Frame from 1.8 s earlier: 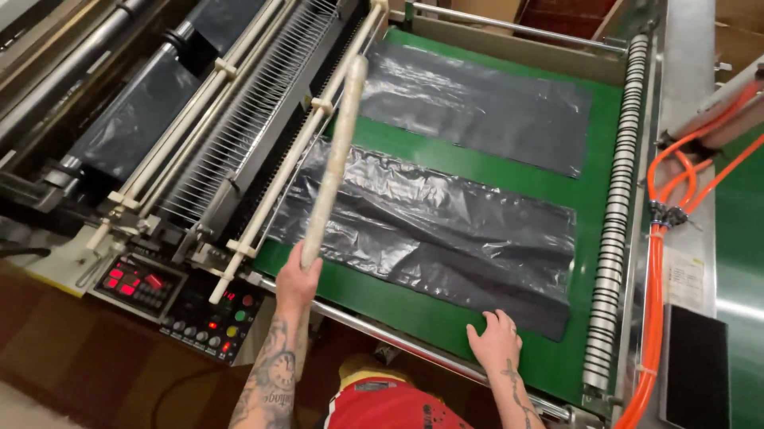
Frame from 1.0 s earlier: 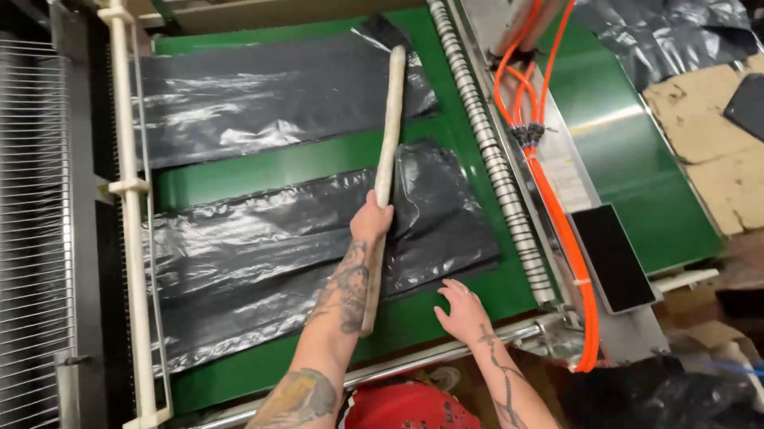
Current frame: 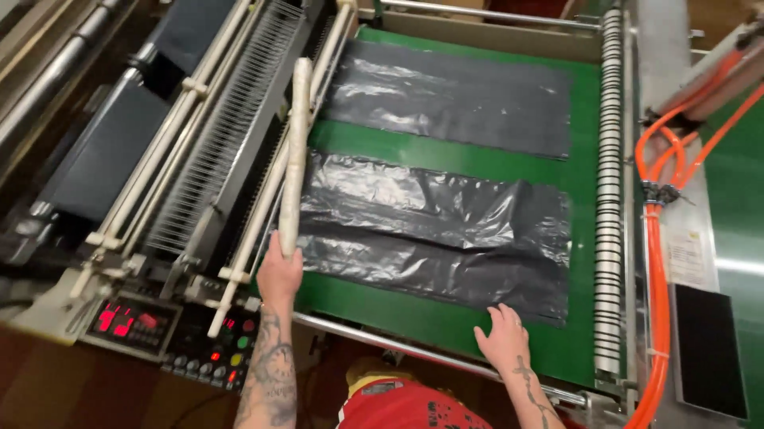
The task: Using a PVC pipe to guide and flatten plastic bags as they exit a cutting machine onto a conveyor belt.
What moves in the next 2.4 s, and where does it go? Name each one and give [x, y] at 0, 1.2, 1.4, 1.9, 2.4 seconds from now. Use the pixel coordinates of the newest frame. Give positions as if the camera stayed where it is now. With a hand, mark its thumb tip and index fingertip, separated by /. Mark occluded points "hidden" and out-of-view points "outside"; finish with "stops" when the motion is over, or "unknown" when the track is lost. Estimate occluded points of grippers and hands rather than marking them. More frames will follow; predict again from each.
long bent off-white PVC pipe: [289, 232] [367, 266] [330, 269] [356, 167] [483, 197]
left hand: [299, 251]/[277, 231] [365, 279]/[364, 259] [334, 290]/[319, 267] [365, 179]/[354, 167] [492, 198]/[487, 193]
right hand: [477, 328]/[491, 308] [477, 327]/[492, 308] [478, 330]/[493, 309] [479, 331]/[491, 314] [486, 350]/[493, 340]

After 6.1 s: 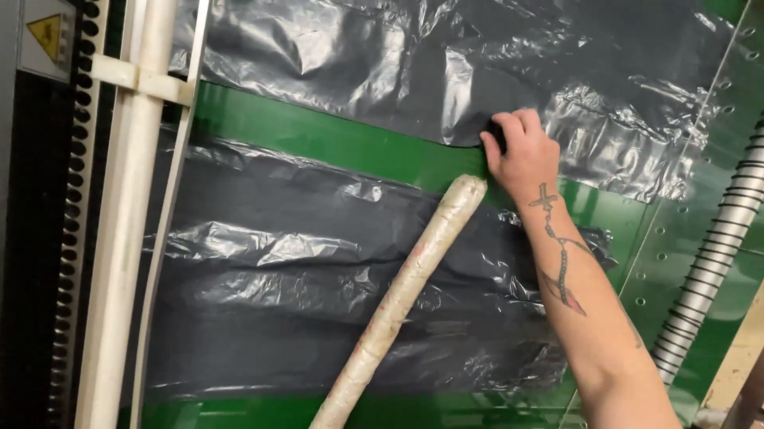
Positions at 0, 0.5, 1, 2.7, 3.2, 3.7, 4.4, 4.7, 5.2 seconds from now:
long bent off-white PVC pipe: hidden hidden hidden [412, 197] [566, 203] [448, 366] [257, 417] [236, 278] [599, 222]
right hand: [484, 134]/[492, 117] [456, 118]/[478, 88] outside unknown

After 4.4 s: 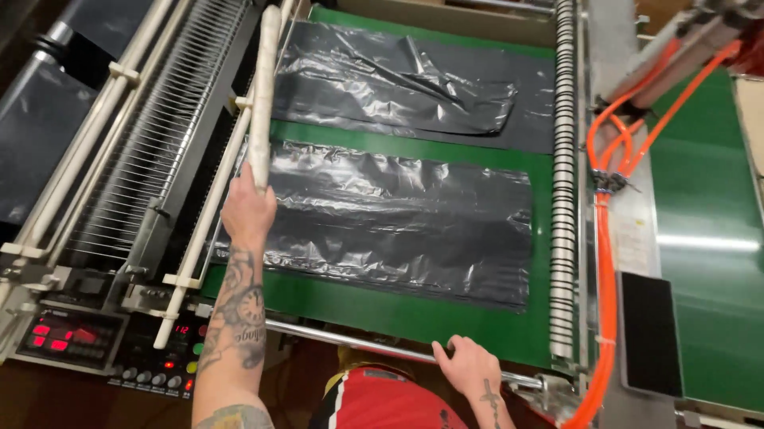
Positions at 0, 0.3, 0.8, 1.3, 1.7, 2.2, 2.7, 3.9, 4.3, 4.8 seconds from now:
long bent off-white PVC pipe: [259, 169] [263, 141] [476, 146] [357, 195] [253, 249] [334, 148] [472, 189] [342, 156] [459, 192] [289, 226]
left hand: [267, 189]/[247, 164] [272, 162]/[252, 135] [477, 160]/[471, 150] [364, 206]/[360, 189] [268, 267]/[237, 246] [344, 160]/[330, 144] [477, 179]/[478, 183] [353, 166]/[343, 151] [465, 189]/[469, 179] [297, 238]/[279, 214]
right hand: [435, 344]/[450, 357] [446, 343]/[456, 354] [446, 341]/[456, 352] [440, 340]/[451, 351] [445, 343]/[452, 359] [445, 346]/[451, 360] [439, 345]/[450, 363] [433, 316]/[447, 299] [439, 328]/[450, 303] [442, 312]/[451, 297]

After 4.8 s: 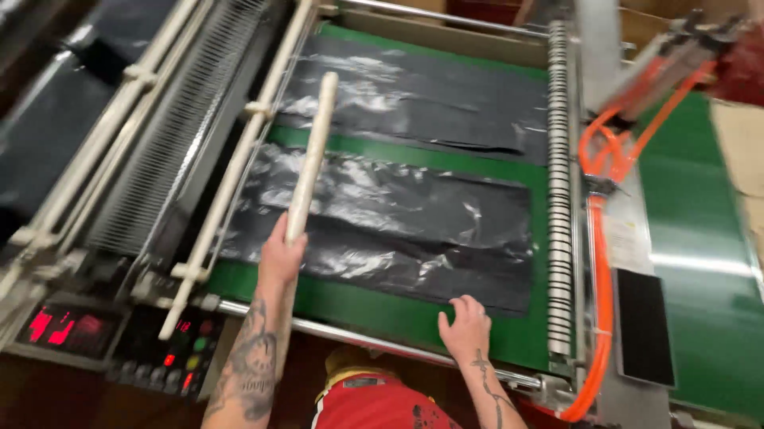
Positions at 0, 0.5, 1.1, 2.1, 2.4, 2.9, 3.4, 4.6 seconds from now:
long bent off-white PVC pipe: [296, 226] [249, 187] [476, 184] [264, 225] [316, 178] [361, 215] [330, 283] [287, 167]
left hand: [304, 238]/[287, 215] [260, 203]/[236, 179] [469, 206]/[465, 188] [274, 242]/[249, 217] [325, 185]/[315, 172] [372, 224]/[364, 198] [339, 302]/[320, 275] [298, 173]/[280, 155]
right hand: [442, 316]/[451, 302] [440, 323]/[452, 310] [454, 339]/[457, 350] [454, 344]/[461, 365] [454, 349]/[460, 367] outside outside unknown

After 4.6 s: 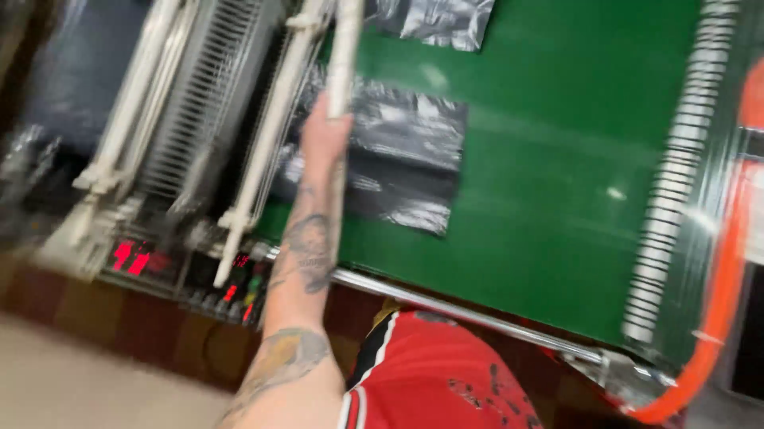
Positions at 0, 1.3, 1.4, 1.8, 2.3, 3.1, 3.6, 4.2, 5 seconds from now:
long bent off-white PVC pipe: [339, 107] [351, 221] [351, 229] [332, 208] [352, 96] [453, 174] [348, 225] [473, 123] [368, 207]
left hand: [351, 114]/[331, 91] [358, 259]/[340, 232] [358, 257]/[341, 230] [344, 238]/[333, 215] [362, 109]/[353, 102] [459, 188]/[463, 173] [357, 246]/[338, 220] [482, 129]/[471, 107] [374, 233]/[357, 200]

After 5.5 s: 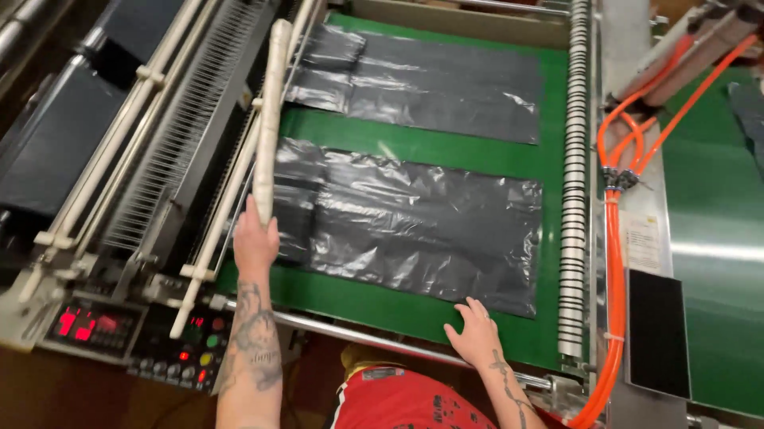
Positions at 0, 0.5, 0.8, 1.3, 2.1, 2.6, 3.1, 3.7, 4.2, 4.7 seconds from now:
long bent off-white PVC pipe: [263, 203] [467, 184] [466, 191] [299, 261] [437, 175] [412, 182] [288, 253] [397, 160] [459, 180] [294, 247]
left hand: [275, 219]/[251, 195] [465, 199]/[459, 175] [467, 194]/[465, 183] [312, 279]/[290, 257] [445, 184]/[430, 166] [422, 180]/[418, 170] [296, 271]/[275, 251] [404, 169]/[392, 151] [464, 187]/[456, 171] [303, 264]/[283, 240]
right hand: [446, 324]/[456, 306] [439, 322]/[453, 309] [443, 317]/[456, 307] [446, 321]/[466, 294] [450, 326]/[461, 313] [455, 313]/[463, 305] [452, 316]/[465, 297] [452, 318]/[462, 305] [453, 313]/[463, 301] [457, 312]/[471, 291]

